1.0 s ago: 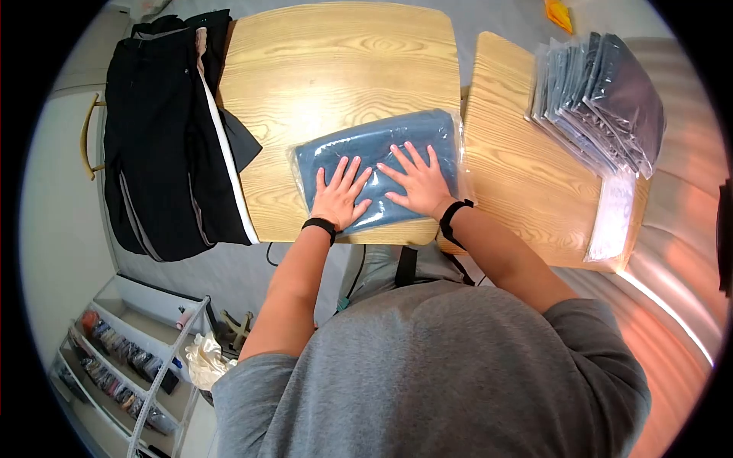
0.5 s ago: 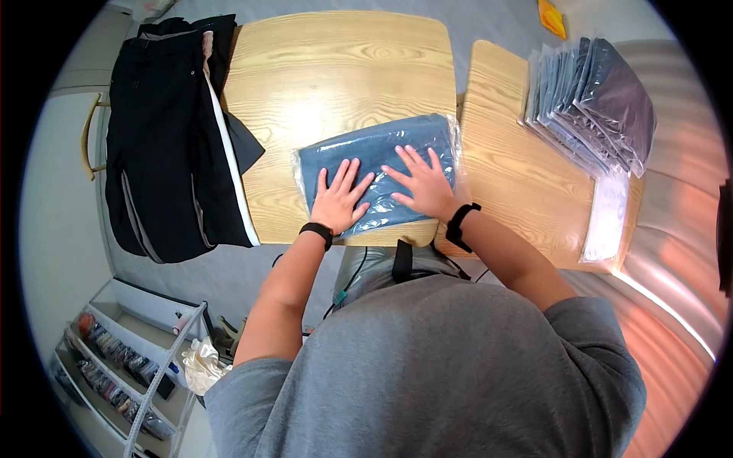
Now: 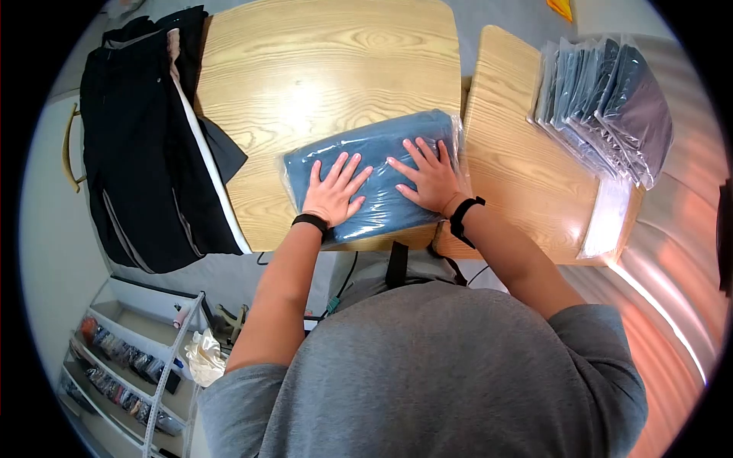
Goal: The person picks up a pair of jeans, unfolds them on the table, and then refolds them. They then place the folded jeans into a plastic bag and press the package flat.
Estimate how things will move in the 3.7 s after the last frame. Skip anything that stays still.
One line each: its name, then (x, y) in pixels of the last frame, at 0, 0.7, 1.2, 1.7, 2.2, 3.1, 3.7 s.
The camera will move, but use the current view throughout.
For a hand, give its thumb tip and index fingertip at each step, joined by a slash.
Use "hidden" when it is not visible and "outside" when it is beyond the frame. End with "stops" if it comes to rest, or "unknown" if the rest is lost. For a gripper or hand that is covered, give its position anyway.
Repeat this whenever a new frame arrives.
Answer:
folded blue jeans in a clear plastic bag: (376, 174) (384, 187) (372, 171) (369, 206) (431, 232) (566, 238) (465, 223)
left hand: (361, 194)/(369, 166) (340, 206)/(342, 171) (303, 210)/(291, 207) (302, 233)/(298, 219) (347, 259)/(341, 240) (522, 255)/(520, 237) (401, 257)/(390, 242)
right hand: (401, 182)/(391, 158) (438, 180)/(457, 145) (445, 166)/(448, 168) (439, 237)/(435, 212) (503, 275)/(501, 241) (594, 278)/(596, 256) (521, 254)/(516, 232)

